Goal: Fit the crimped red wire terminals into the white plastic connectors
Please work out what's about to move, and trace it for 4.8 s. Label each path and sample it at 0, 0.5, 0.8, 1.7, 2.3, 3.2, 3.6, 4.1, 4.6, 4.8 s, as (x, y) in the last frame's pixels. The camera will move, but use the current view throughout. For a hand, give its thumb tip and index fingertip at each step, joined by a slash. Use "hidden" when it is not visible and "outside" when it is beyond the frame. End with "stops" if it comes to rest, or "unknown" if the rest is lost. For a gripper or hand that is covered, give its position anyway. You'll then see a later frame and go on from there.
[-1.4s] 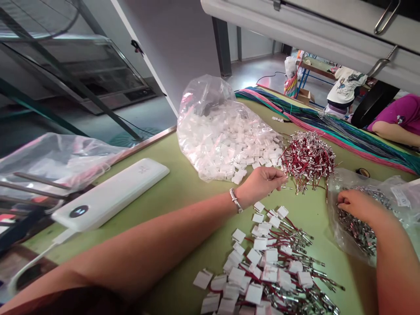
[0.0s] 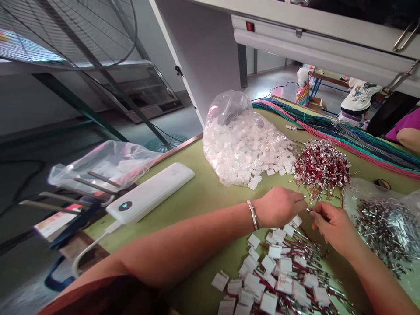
red wire with crimped terminal: (304, 208) (305, 208) (306, 197) (312, 206) (312, 209) (312, 214) hidden hidden hidden hidden
small metal sleeve terminal: (310, 211) (312, 209) (316, 202) hidden hidden hidden hidden hidden hidden hidden
white plastic connector: hidden hidden hidden (301, 201) (301, 203) (303, 216) (296, 221) stops
red wire with crimped terminal: hidden hidden hidden hidden hidden hidden (295, 198) (296, 206) (298, 203) (302, 203)
left hand: (299, 209)/(300, 214) (299, 205)/(301, 210) (303, 192)/(306, 189) (306, 198)/(302, 198) (307, 201)/(302, 200) (308, 210)/(302, 205) (285, 194)/(285, 198) (288, 178)/(284, 180) (268, 160)/(267, 164) (273, 175)/(272, 172)
right hand: (310, 212)/(312, 222) (312, 212)/(308, 213) (315, 204)/(312, 214) (316, 206)/(313, 217) (316, 208)/(317, 222) (309, 218)/(316, 231) (309, 215)/(307, 224) (306, 210)/(298, 210) (302, 208)/(301, 210) (312, 207)/(309, 210)

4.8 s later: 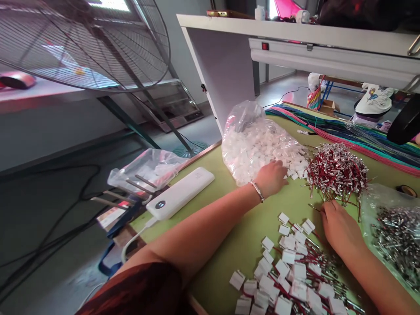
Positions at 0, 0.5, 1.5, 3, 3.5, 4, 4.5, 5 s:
red wire with crimped terminal: (316, 208) (327, 206) (322, 213) hidden hidden hidden hidden hidden
white plastic connector: hidden (296, 179) (316, 211) hidden hidden hidden hidden hidden
white plastic connector: hidden hidden hidden (301, 191) (302, 194) (309, 194) (317, 205) (318, 202)
left hand: (286, 179)/(285, 176) (297, 182)/(299, 185) (323, 214)/(316, 212) (303, 193)/(303, 193) (303, 197)/(305, 193) (310, 199)/(311, 194) (321, 204)/(317, 200) (321, 203)/(317, 197)
right hand: (327, 212)/(323, 216) (327, 209)/(325, 216) (327, 215)/(326, 227) (370, 209)/(369, 211) (343, 200)/(341, 205) (343, 200)/(341, 200) (343, 201)/(340, 198) (341, 203)/(335, 199)

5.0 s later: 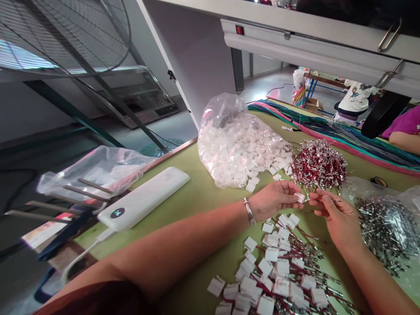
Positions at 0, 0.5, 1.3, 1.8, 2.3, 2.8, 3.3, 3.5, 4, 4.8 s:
white plastic connector: (300, 198) (300, 197) (301, 201) (298, 199) (298, 201) (293, 220) (293, 220) (293, 220) (293, 220) hidden
red wire with crimped terminal: (317, 199) (317, 200) (316, 208) (305, 202) (303, 205) hidden hidden hidden hidden hidden
red wire with crimped terminal: hidden hidden hidden hidden hidden hidden (296, 191) (299, 195) (303, 204) (298, 207)
small metal sleeve terminal: hidden hidden hidden hidden hidden hidden (346, 201) (316, 208) (308, 205) (318, 210)
left hand: (303, 198)/(300, 193) (302, 198)/(302, 194) (307, 203)/(302, 199) (304, 200)/(299, 197) (302, 200)/(301, 199) (299, 199)/(301, 194) (293, 193)/(297, 197) (296, 199)/(302, 200) (303, 206)/(300, 214) (299, 209)/(288, 218)
right hand: (322, 197)/(317, 193) (323, 199)/(318, 200) (306, 211)/(308, 228) (311, 209)/(305, 205) (303, 206)/(302, 213) (353, 220)/(363, 223) (346, 209)/(348, 212) (320, 212)/(323, 216) (312, 209)/(307, 210) (322, 209)/(322, 215)

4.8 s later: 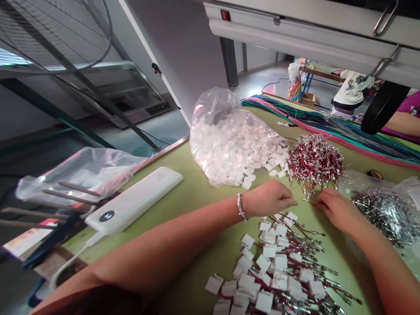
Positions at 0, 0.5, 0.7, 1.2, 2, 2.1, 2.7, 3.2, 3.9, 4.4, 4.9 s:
red wire with crimped terminal: (295, 202) (301, 204) (297, 202) (287, 178) (297, 195) (300, 199) (298, 202) (298, 199) (297, 201) (301, 198) (300, 196)
small metal sleeve terminal: (315, 204) (305, 200) (311, 196) hidden hidden hidden hidden hidden hidden hidden hidden
small metal sleeve terminal: hidden hidden hidden hidden (311, 194) (304, 198) (304, 204) (312, 202) hidden hidden hidden
left hand: (296, 204)/(285, 213) (305, 198)/(305, 201) (302, 194)/(302, 197) (289, 179)/(290, 184) (298, 196)/(299, 202) (300, 200)/(301, 209) (296, 202)/(298, 208) (289, 181)/(289, 174) (273, 177)/(278, 173) (288, 180)/(288, 181) (289, 187)/(295, 184)
right hand: (319, 203)/(319, 209) (304, 204)/(305, 210) (311, 198)/(309, 202) (357, 196)/(355, 198) (316, 198)/(313, 201) (305, 202)/(302, 202) (307, 206)/(304, 213) (315, 204)/(313, 208) (308, 201)/(307, 205) (306, 201)/(306, 205) (303, 201)/(301, 207)

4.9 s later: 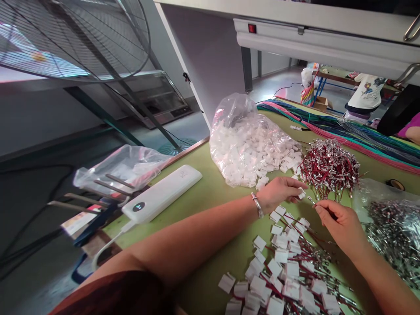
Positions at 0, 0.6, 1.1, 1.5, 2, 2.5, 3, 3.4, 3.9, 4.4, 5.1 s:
red wire with crimped terminal: (314, 203) (316, 203) (318, 209) (318, 213) hidden hidden hidden hidden hidden hidden hidden
white plastic connector: (301, 193) (306, 197) (309, 205) (311, 210) (303, 222) (303, 222) (303, 222) (303, 222) (303, 222) (303, 222) hidden
white plastic connector: hidden hidden hidden hidden hidden (290, 185) (295, 183) (300, 191) (302, 193) (304, 196) (309, 206)
red wire with crimped terminal: hidden hidden hidden hidden hidden hidden hidden hidden (327, 202) (317, 206) (316, 211)
left hand: (303, 192)/(308, 190) (308, 194)/(310, 193) (313, 205)/(311, 203) (312, 209)/(312, 208) (296, 188)/(293, 189) (291, 187)/(294, 185) (297, 189)/(299, 183) (300, 192)/(306, 187) (302, 193)/(307, 191) (310, 201)/(313, 196) (312, 211)/(313, 208)
right hand: (317, 208)/(314, 214) (320, 206)/(319, 215) (319, 210)/(321, 221) (316, 213)/(318, 225) (329, 196)/(331, 202) (337, 199)/(337, 206) (327, 205)/(331, 211) (334, 203)/(332, 206) (328, 207)/(328, 212) (322, 208)/(320, 216) (317, 212)/(317, 222)

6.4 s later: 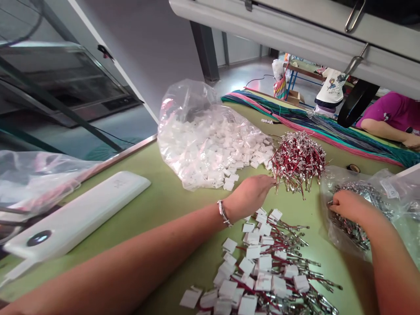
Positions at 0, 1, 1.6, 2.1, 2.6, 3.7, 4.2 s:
red wire with crimped terminal: (276, 185) (285, 198) (274, 203) (282, 226) hidden hidden hidden
small metal sleeve terminal: hidden (290, 198) (286, 203) (294, 230) hidden hidden hidden
left hand: (271, 185)/(277, 187) (284, 201)/(284, 210) (273, 181)/(273, 184) (254, 170)/(255, 171) (257, 173)/(261, 172) (279, 189)/(280, 196) (275, 186)/(276, 196)
right hand: (333, 207)/(340, 213) (293, 201)/(291, 202) (287, 201)/(288, 210) (297, 233)/(295, 234) (307, 193)/(312, 199) (321, 192)/(318, 195) (336, 196)/(335, 198)

